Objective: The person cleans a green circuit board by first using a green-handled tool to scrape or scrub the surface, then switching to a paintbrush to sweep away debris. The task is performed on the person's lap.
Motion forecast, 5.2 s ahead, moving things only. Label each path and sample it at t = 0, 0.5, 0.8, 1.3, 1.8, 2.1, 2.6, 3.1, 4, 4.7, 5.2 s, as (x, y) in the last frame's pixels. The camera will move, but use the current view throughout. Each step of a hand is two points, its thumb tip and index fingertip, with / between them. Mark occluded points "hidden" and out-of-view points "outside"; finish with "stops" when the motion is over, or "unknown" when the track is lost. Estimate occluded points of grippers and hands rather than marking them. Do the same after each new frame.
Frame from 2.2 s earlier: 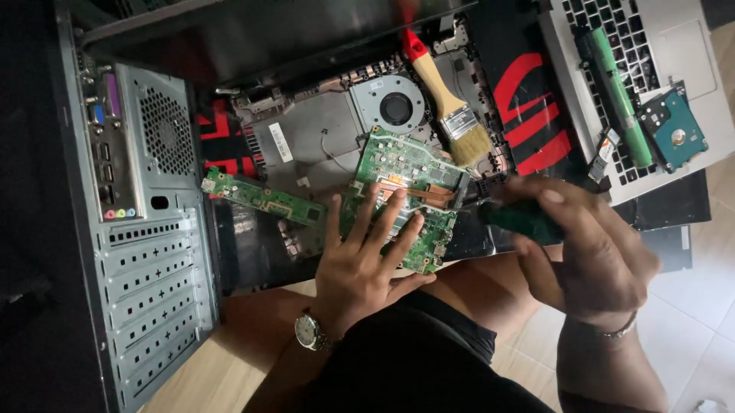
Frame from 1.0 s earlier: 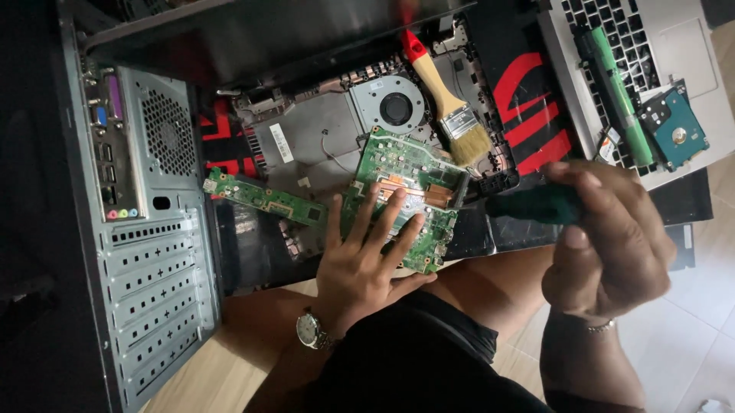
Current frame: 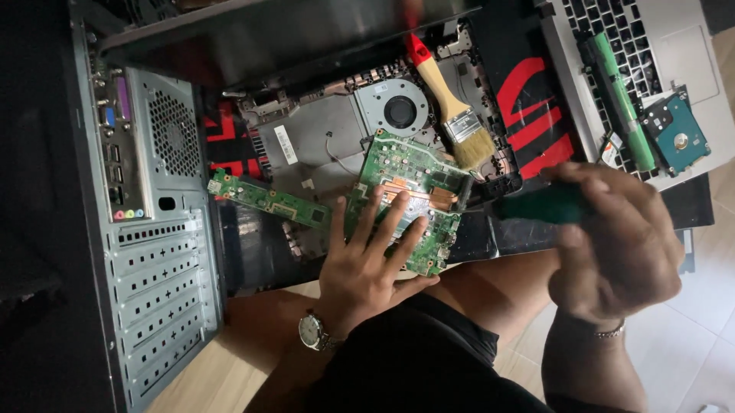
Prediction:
green-handled screwdriver: (528, 206) (527, 217) (527, 212) (527, 212) (533, 208) (536, 209) (541, 211) (566, 232) (710, 246) (703, 259) (681, 247)
left hand: (445, 280)/(425, 217) (445, 277)/(425, 215) (444, 277)/(425, 215) (445, 279)/(426, 216) (444, 278)/(427, 217) (445, 280)/(428, 218) (446, 278)/(429, 219) (447, 293)/(428, 221) (500, 223)/(515, 240) (554, 210)/(551, 201) (411, 238)/(390, 196)
right hand: (570, 228)/(587, 194) (561, 237)/(598, 209) (562, 229)/(602, 194) (556, 234)/(597, 207) (563, 220)/(601, 197) (568, 224)/(607, 188) (555, 228)/(601, 184) (593, 248)/(674, 211) outside outside (732, 256)/outside

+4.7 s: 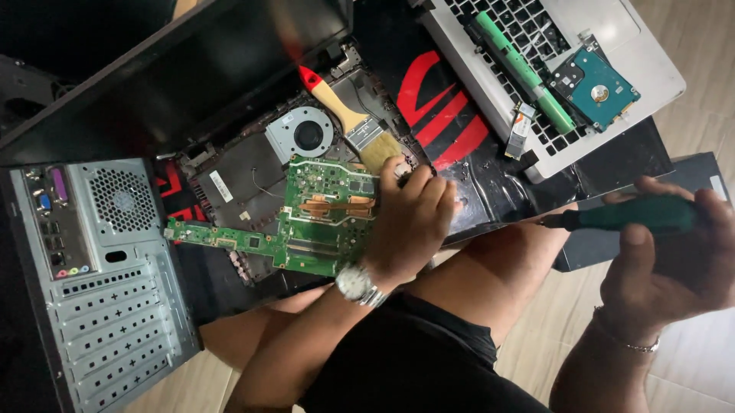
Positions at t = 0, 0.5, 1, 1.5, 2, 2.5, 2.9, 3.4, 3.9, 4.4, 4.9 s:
green-handled screwdriver: (597, 218) (553, 212) (402, 180) (382, 168) (362, 169) (324, 181) (322, 186) (327, 185) (332, 173) (330, 182) (321, 177)
left hand: (462, 196)/(450, 189) (325, 249)/(293, 216) (340, 272)/(288, 210) (335, 271)/(287, 209) (333, 269)/(291, 209) (331, 270)/(289, 212) (334, 270)/(288, 212) stops
right hand: (633, 223)/(701, 193) (594, 211)/(651, 173) (429, 191)/(462, 151) (407, 175)/(427, 133) (371, 169)/(401, 129) (341, 189)/(332, 150) (341, 201)/(328, 159) (354, 193)/(344, 158) (347, 173)/(348, 145) (336, 191)/(350, 161) (332, 191)/(341, 134)

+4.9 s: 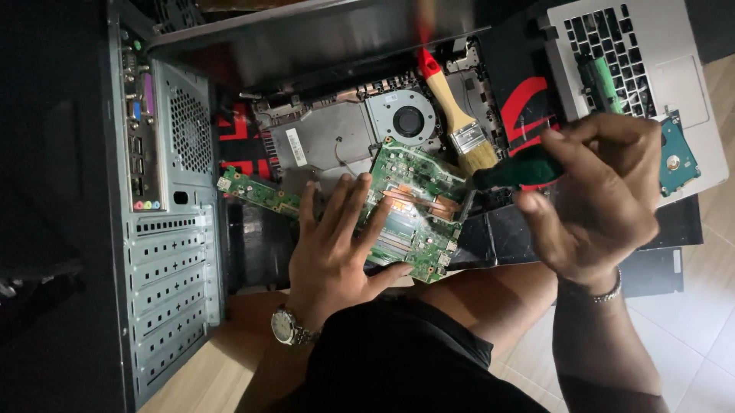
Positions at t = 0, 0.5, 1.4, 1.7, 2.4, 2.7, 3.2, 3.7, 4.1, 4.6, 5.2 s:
green-handled screwdriver: (505, 174) (505, 172) (505, 176) (504, 173) (502, 183) (501, 185) (510, 179) (556, 223) (618, 256) (725, 277) (711, 282)
left hand: (414, 266)/(391, 196) (415, 267)/(391, 197) (416, 266)/(391, 195) (416, 268)/(391, 195) (415, 265)/(391, 196) (414, 269)/(391, 197) (415, 268)/(390, 197) (426, 250)/(398, 214) (485, 240)/(503, 238) (548, 219)/(523, 233) (531, 213)/(515, 218)
right hand: (524, 193)/(548, 138) (528, 195)/(548, 138) (526, 186)/(545, 157) (532, 185)/(554, 146) (508, 216)/(531, 157) (504, 204)/(533, 159) (515, 185)/(557, 146) (577, 234)/(646, 192) (636, 270)/(727, 242) outside outside

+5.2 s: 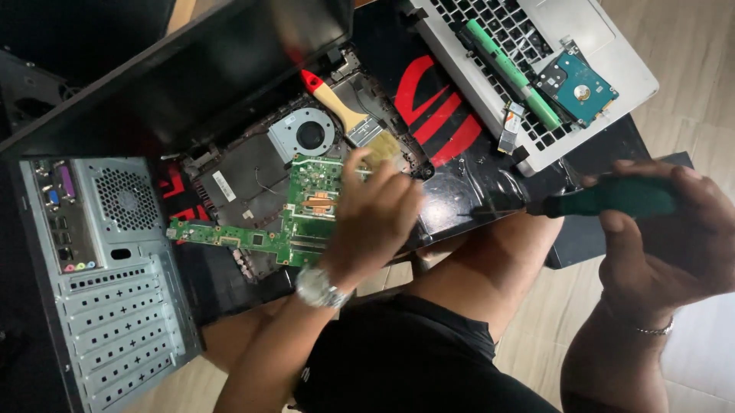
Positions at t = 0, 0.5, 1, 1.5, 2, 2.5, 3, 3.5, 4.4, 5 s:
green-handled screwdriver: (577, 204) (425, 184) (360, 160) (353, 158) (333, 168) (308, 162) (311, 173) (307, 167) (312, 165) (319, 153)
left hand: (419, 185)/(404, 194) (318, 281)/(272, 215) (321, 270)/(278, 220) (315, 268)/(278, 218) (318, 268)/(276, 217) (320, 268)/(278, 221) (322, 268)/(278, 221) (319, 268)/(277, 220) stops
right hand: (608, 204)/(677, 173) (450, 189)/(491, 144) (362, 167)/(392, 118) (361, 167)/(385, 117) (325, 184)/(351, 130) (321, 159)/(311, 122) (321, 178)/(324, 148) (319, 183)/(323, 142) (328, 164)/(327, 137) (347, 145)/(338, 109)

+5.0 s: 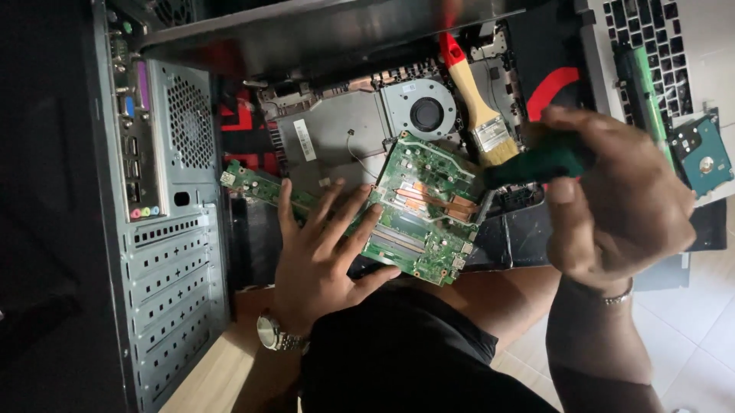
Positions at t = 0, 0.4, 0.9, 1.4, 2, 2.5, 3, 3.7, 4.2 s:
green-handled screwdriver: (517, 169) (518, 192) (524, 189) (522, 187) (517, 188) (524, 189) (560, 199) (688, 279) outside
left hand: (404, 268)/(381, 206) (402, 271)/(384, 210) (403, 271)/(383, 211) (404, 271)/(382, 209) (404, 269)/(382, 211) (403, 271)/(381, 213) (404, 271)/(382, 212) (517, 235)/(521, 250) (552, 212)/(541, 242)
right hand: (569, 175)/(586, 131) (513, 219)/(549, 170) (538, 212)/(565, 162) (562, 205)/(562, 168) (526, 211)/(558, 171) (546, 218)/(563, 154) (577, 204)/(671, 162) (721, 293)/outside outside

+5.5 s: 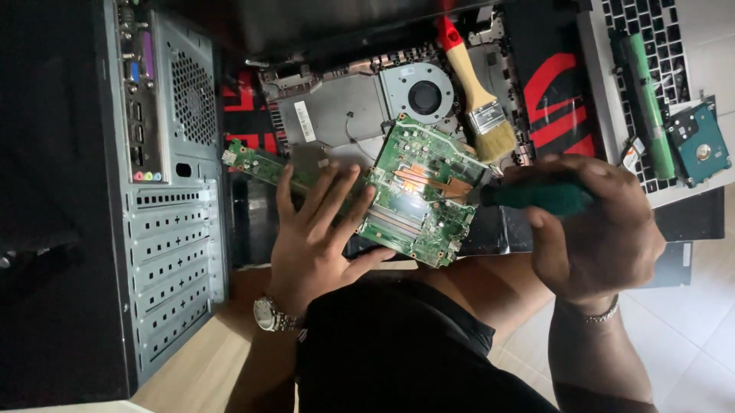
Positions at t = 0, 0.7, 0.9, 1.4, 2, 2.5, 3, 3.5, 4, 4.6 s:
green-handled screwdriver: (517, 196) (511, 194) (500, 199) (479, 205) (467, 208) (478, 209) (481, 200) (486, 198) (477, 204) (474, 210)
left hand: (396, 252)/(373, 184) (398, 250)/(371, 185) (397, 250)/(371, 185) (398, 251)/(370, 186) (395, 251)/(373, 189) (399, 249)/(372, 194) (399, 250)/(373, 190) (407, 263)/(374, 187) (451, 244)/(456, 175) (495, 235)/(478, 198)
right hand: (534, 211)/(590, 174) (531, 207)/(587, 169) (509, 214)/(563, 179) (482, 220)/(511, 182) (483, 231)/(487, 186) (472, 220)/(501, 181) (488, 229)/(513, 182) (497, 244)/(521, 187) (517, 241)/(502, 206) (487, 243)/(503, 214)

